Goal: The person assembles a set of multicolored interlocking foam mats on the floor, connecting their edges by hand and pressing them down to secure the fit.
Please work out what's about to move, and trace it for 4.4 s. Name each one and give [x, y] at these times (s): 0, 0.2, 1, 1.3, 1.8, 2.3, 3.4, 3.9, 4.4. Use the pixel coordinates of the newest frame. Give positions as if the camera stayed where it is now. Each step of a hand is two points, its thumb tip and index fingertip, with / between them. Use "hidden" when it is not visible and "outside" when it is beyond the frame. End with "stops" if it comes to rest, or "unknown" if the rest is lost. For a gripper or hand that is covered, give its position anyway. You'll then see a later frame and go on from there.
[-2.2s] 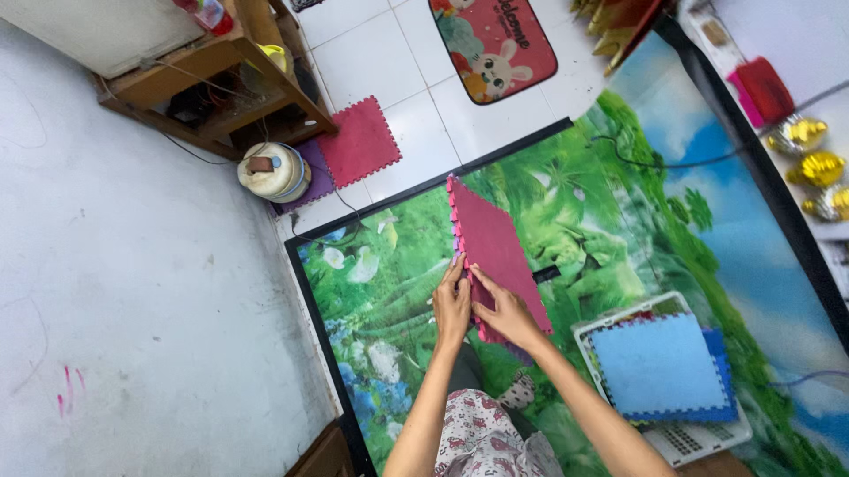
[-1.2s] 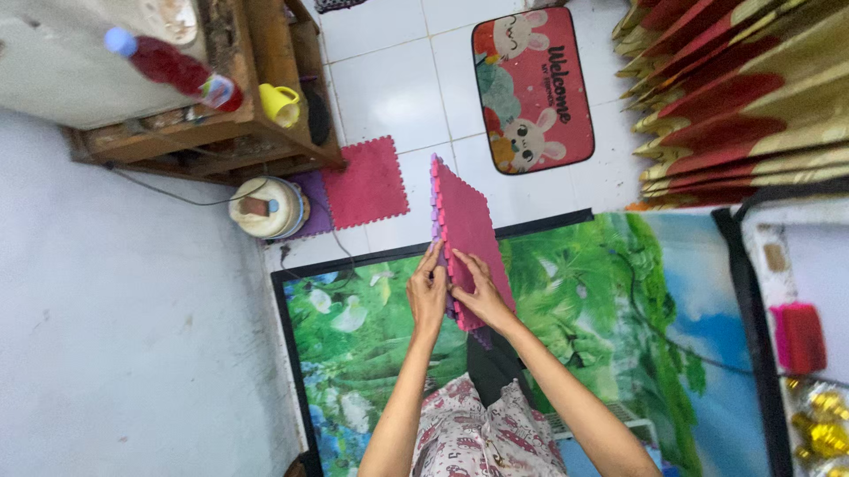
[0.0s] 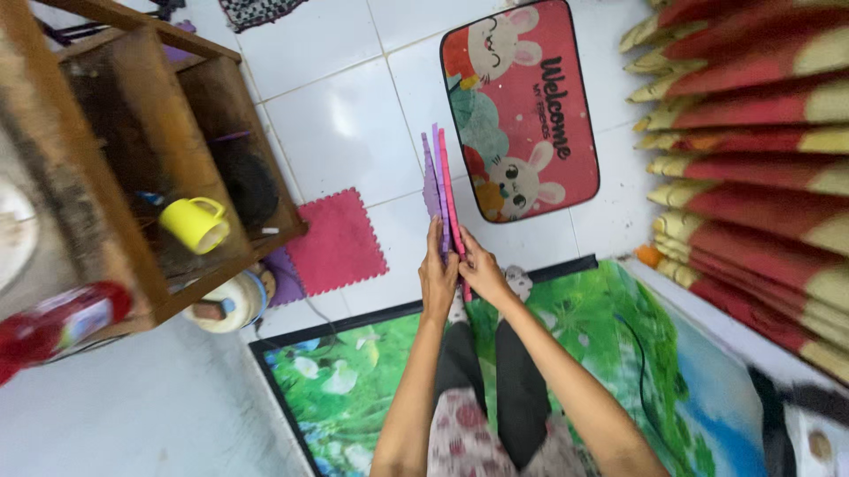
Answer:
pink foam mat: [451, 199] [445, 147] [438, 119] [437, 73] [438, 66] [438, 68] [458, 155] [554, 271] [605, 313]
dark purple foam mat: [431, 186] [427, 126] [421, 100] [417, 74] [421, 59] [417, 55] [439, 143] [549, 239] [606, 279]
light purple foam mat: [442, 188] [436, 138] [430, 105] [429, 79] [431, 65] [423, 60] [443, 150] [545, 254] [598, 293]
red bunny welcome doormat: [520, 111] [520, 111] [520, 111] [520, 111] [520, 111] [523, 93] [515, 135] [569, 236] [574, 289]
left hand: [450, 252]/[433, 215] [444, 193]/[424, 162] [440, 142]/[425, 132] [436, 127]/[419, 112] [443, 120]/[423, 100] [443, 115]/[423, 101] [447, 206]/[429, 184] [523, 320]/[515, 289] [563, 351]/[563, 320]
right hand: [460, 261]/[462, 221] [455, 209]/[455, 173] [451, 188]/[449, 157] [441, 163]/[440, 134] [475, 156]/[472, 145] [516, 168]/[526, 167] [522, 227]/[523, 225] [562, 319]/[568, 314] [567, 361]/[568, 357]

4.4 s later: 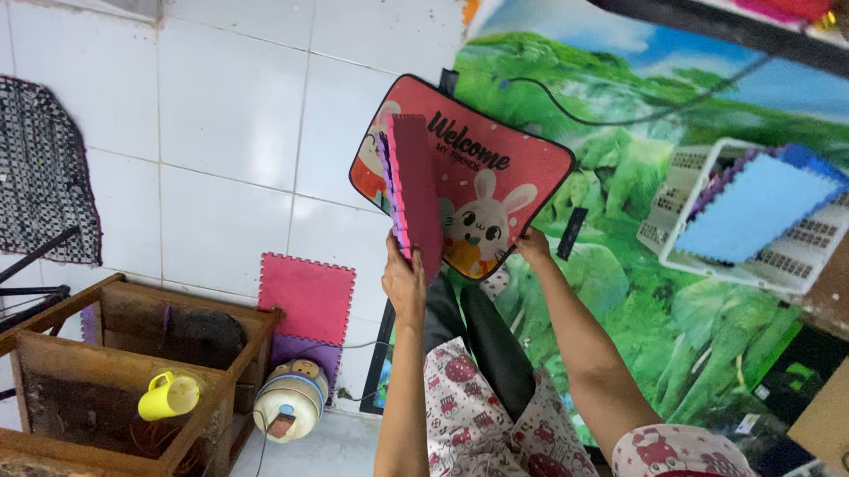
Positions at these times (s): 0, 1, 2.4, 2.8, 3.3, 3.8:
pink foam mat: [417, 192] [420, 201] [326, 156] [299, 202] [298, 259] [286, 340]
dark purple foam mat: [385, 172] [404, 185] [340, 195] [311, 202] [292, 284] [289, 332]
light purple foam mat: [393, 186] [400, 207] [297, 185] [259, 218] [260, 327] [243, 384]
red bunny welcome doormat: [464, 175] [558, 193] stops
left hand: [415, 250]/[391, 229] [415, 261]/[391, 238] [355, 231]/[327, 217] [328, 249]/[302, 240] [313, 332]/[281, 328] [312, 380]/[283, 378]
right hand: [507, 232]/[508, 228] [516, 225]/[518, 212] [363, 206]/[369, 202] [329, 224]/[338, 219] [325, 262]/[331, 256] [311, 341]/[321, 333]

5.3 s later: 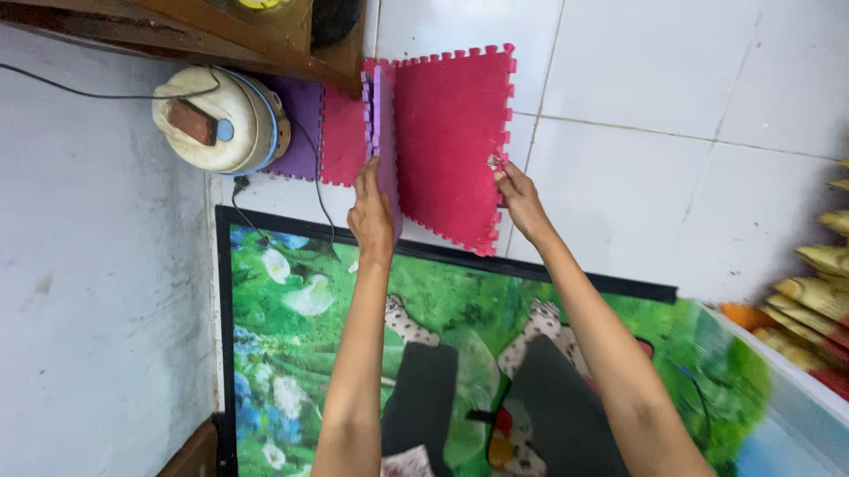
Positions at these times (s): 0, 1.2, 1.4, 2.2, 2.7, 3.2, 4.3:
pink foam mat: [452, 146] [508, 137] [522, 130] [537, 146] [530, 145] stops
dark purple foam mat: [367, 119] [288, 141] stops
light purple foam mat: [386, 146] [370, 230] stops
left hand: [379, 196]/[372, 158] [498, 182]/[502, 164] [457, 170]/[449, 149] [471, 149]/[463, 139] [461, 144]/[458, 135] [459, 144]/[456, 132] [463, 132]/[453, 120]
right hand: [496, 177]/[491, 182] [572, 138]/[569, 141] [589, 137]/[586, 137] [607, 149]/[600, 166] [597, 149]/[592, 164] [590, 152]/[597, 157] [590, 146]/[596, 157]

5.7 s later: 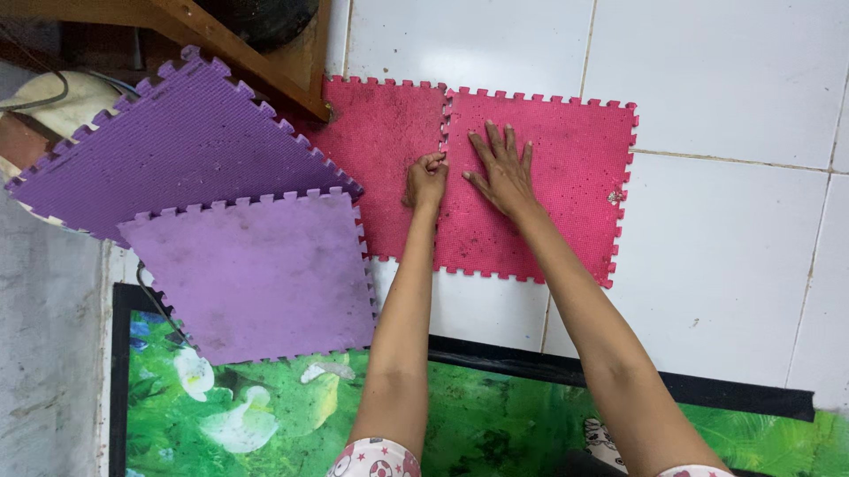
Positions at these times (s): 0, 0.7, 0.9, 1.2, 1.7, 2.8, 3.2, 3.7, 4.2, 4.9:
left hand: [446, 163]/[441, 155] [448, 153]/[440, 157] [447, 156]/[436, 151] [450, 157]/[438, 149] [452, 162]/[439, 150] [474, 192]/[441, 160] [474, 191]/[439, 158] [481, 224]/[445, 197] [483, 223]/[444, 196] [475, 225]/[446, 196]
right hand: [462, 177]/[472, 134] [458, 175]/[462, 133] [532, 148]/[549, 123] [614, 169]/[640, 159] [612, 170]/[638, 156] [449, 161]/[454, 122] [449, 158]/[452, 118] [438, 161]/[450, 116] [437, 152]/[450, 104] [491, 161]/[504, 127]

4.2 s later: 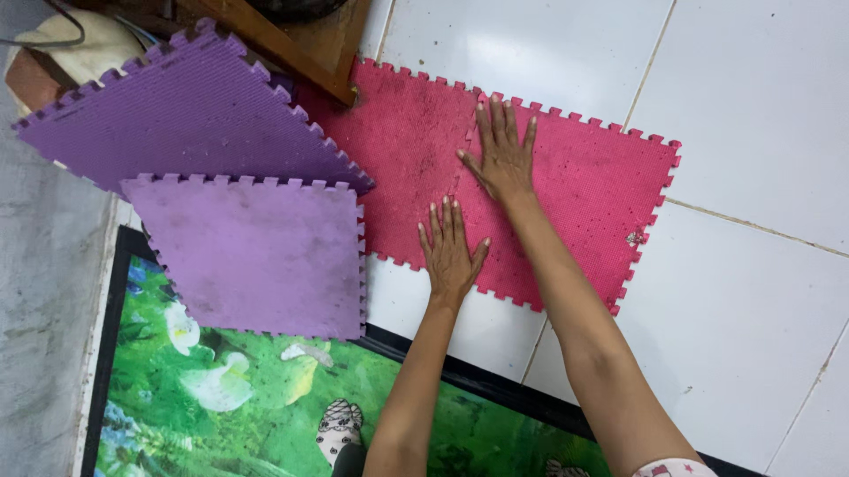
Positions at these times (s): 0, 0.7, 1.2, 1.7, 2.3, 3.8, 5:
pink foam mat: [562, 203] [549, 206] [546, 216] [539, 224] stops
dark purple foam mat: [188, 119] [188, 119] [188, 119] [188, 119] [185, 126] [784, 275] [765, 287]
left hand: [488, 238]/[453, 202] [479, 237]/[456, 202] [482, 244]/[458, 207] [371, 140]/[371, 131] [247, 165]/[247, 162] [654, 305]/[630, 264] [654, 291]/[651, 270]
right hand: [456, 156]/[479, 107] [509, 176]/[530, 143] [571, 258]/[603, 234] [416, 198]/[414, 186] [303, 177]/[315, 151] outside outside

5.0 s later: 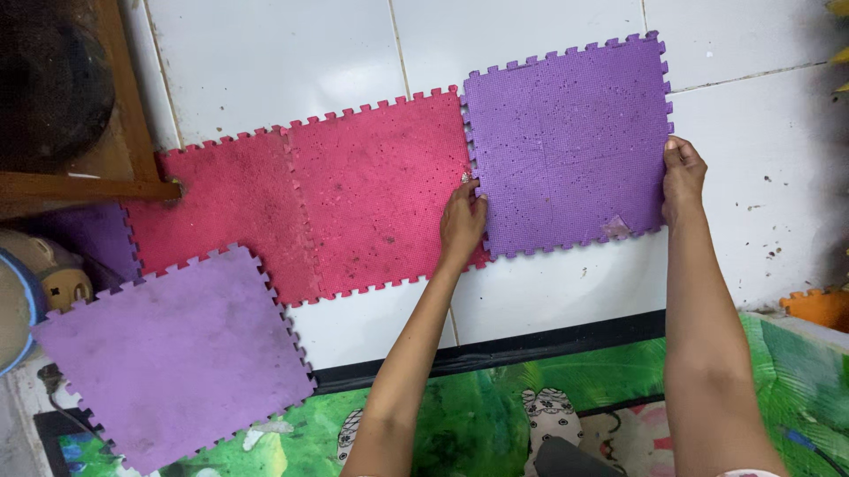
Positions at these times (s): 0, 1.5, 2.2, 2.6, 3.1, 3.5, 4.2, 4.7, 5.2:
dark purple foam mat: [568, 148] [560, 147] [560, 147] [559, 149] [559, 143] [561, 142] [551, 141] [548, 143] [545, 185]
left hand: [483, 196]/[476, 182] [499, 204]/[474, 166] [499, 202]/[473, 170] [494, 193]/[464, 158] [488, 190]/[469, 154] [490, 198]/[473, 166] [511, 222]/[490, 188] [535, 237]/[525, 199] [344, 181]/[341, 160]
right hand: [670, 144]/[658, 142] [661, 140]/[663, 142] [660, 139]/[661, 141] [642, 136]/[667, 128] [473, 149]/[468, 118] [475, 147]/[469, 116] [561, 162]/[578, 139] [609, 174]/[641, 161] [399, 181]/[390, 172]

